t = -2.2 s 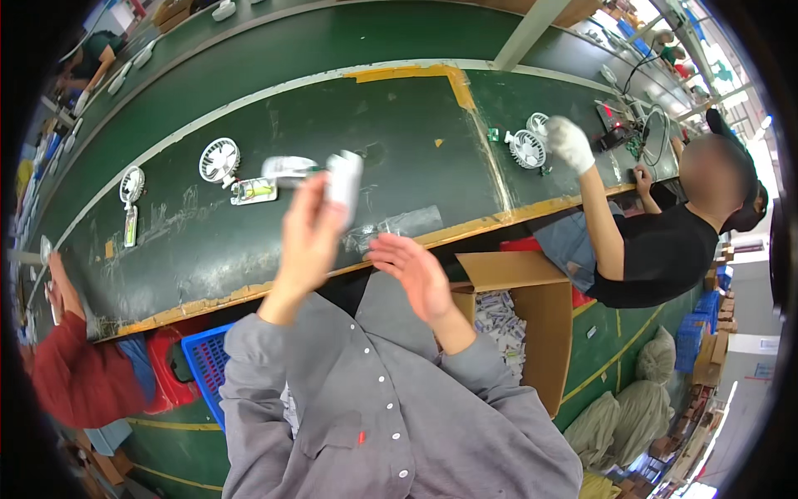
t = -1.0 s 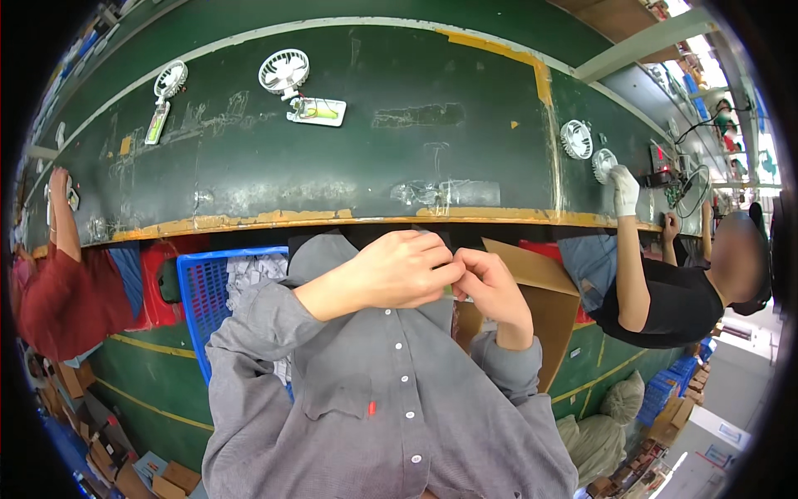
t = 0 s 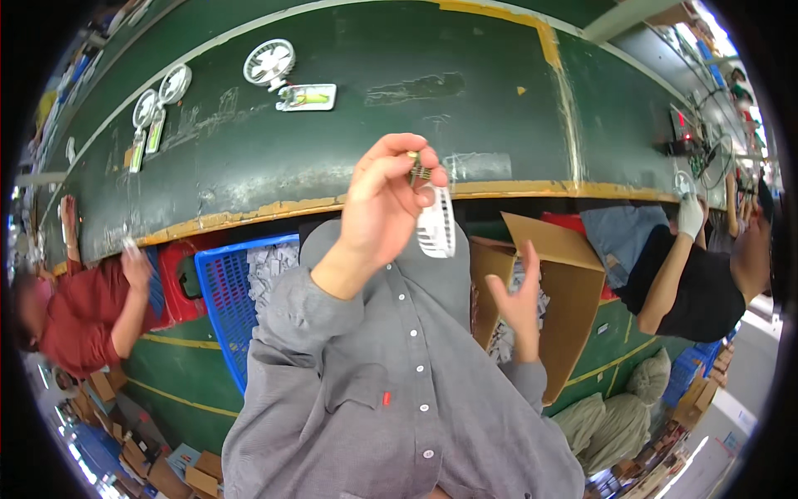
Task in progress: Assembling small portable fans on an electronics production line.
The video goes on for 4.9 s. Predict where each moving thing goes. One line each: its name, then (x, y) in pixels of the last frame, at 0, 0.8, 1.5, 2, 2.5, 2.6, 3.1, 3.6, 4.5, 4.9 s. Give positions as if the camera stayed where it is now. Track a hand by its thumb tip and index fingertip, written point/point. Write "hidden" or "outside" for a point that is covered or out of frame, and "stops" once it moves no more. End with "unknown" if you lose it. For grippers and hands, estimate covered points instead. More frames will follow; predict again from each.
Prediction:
white fan head with circuit board: (436, 225) (574, 158) (626, 125) stops
white fan head with circuit board: (269, 62) (298, 82) (372, 120) (396, 197) (411, 197) (404, 205) (395, 210) (405, 218) (453, 190) (485, 135)
white fan handle shell with green battery: (307, 97) (359, 115) (421, 133) (455, 233) (461, 246) (456, 255) (471, 274) (487, 279) hidden hidden
left hand: (400, 160)/(417, 141) (330, 135)/(335, 104) (420, 165)/(434, 145) (437, 200)/(444, 186) (431, 228)/(441, 220) (431, 236)/(438, 228) (432, 266)/(456, 225) (462, 258)/(472, 252) (498, 201)/(511, 196) (319, 99)/(305, 71)
right hand: (489, 279)/(529, 242) (590, 163)/(582, 150) (438, 164)/(441, 128) (466, 213)/(437, 212) (474, 205)/(443, 224) (473, 211)/(439, 235) (496, 256)/(450, 276) (505, 247)/(468, 270) (469, 216)/(485, 192) (521, 132)/(519, 121)

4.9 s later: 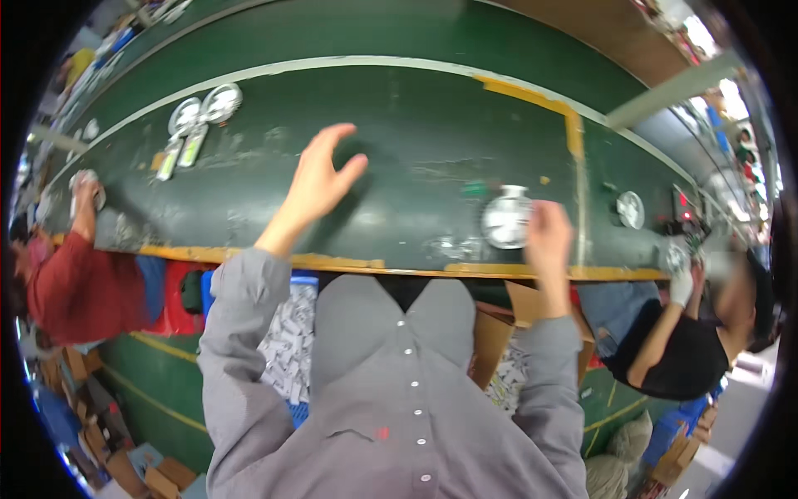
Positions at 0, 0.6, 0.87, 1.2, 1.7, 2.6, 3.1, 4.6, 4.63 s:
white fan head with circuit board: (507, 221) (611, 212) (611, 212) (611, 212) (611, 212) hidden hidden hidden hidden
white fan head with circuit board: (221, 102) (221, 102) (221, 102) (221, 102) (236, 93) (265, 107) (337, 99) (372, 156) (372, 158)
white fan handle shell with green battery: (193, 146) (193, 146) (193, 146) (193, 146) (210, 138) (236, 155) (301, 153) (394, 229) (395, 231)
small white fan with open handle: (186, 116) (186, 116) (186, 116) (186, 116) (204, 105) (225, 120) (287, 109) (327, 140) (327, 140)
small white fan with loose open handle: hidden hidden (169, 111) (169, 111) (179, 107) (170, 120) (185, 141) (211, 143) (211, 143)
left hand: (362, 159)/(352, 128) (271, 135)/(234, 116) (307, 200)/(297, 150) (213, 157)/(188, 142) (213, 147)/(183, 134) (247, 169)/(211, 149) (325, 170)/(297, 131) (391, 218)/(400, 212) (393, 219)/(402, 212)
right hand: (537, 214)/(537, 204) (579, 219)/(593, 209) (422, 269)/(423, 237) (326, 293)/(303, 256) (430, 297)/(412, 259) (404, 112)/(413, 92) (431, 214)/(439, 177) (399, 241)/(405, 228) (399, 241)/(405, 227)

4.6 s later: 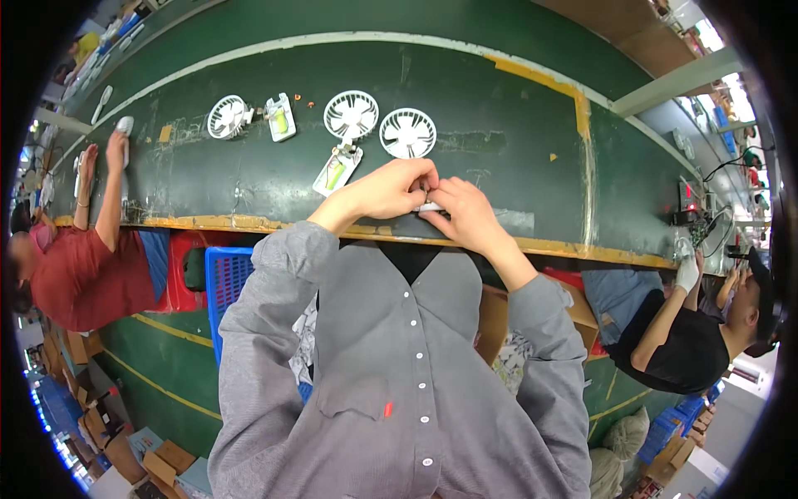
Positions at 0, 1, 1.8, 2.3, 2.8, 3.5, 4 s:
white fan head with circuit board: (407, 133) (496, 300) (506, 324) (559, 278) (564, 268) (628, 190) (622, 179)
white fan handle shell with green battery: (430, 203) (478, 345) (535, 381) hidden hidden hidden hidden
small white fan with loose open handle: (227, 117) (227, 117) (227, 117) (227, 117) (227, 117) (262, 124) (274, 150)
small white fan with purple battery: hidden (236, 86) (236, 86) (236, 86) (236, 86) (257, 89) (267, 108)
left hand: (422, 193)/(431, 187) (448, 336)/(476, 318) (443, 333)/(450, 326) (489, 261)/(489, 244) (527, 249)/(535, 222) (275, 132)/(237, 112) (285, 163)/(246, 136)
right hand: (426, 215)/(432, 202) (461, 340)/(448, 337) (455, 377)/(442, 376) (526, 366)/(535, 369) (509, 252)/(548, 223) (612, 181)/(643, 192) (341, 105)/(333, 89)

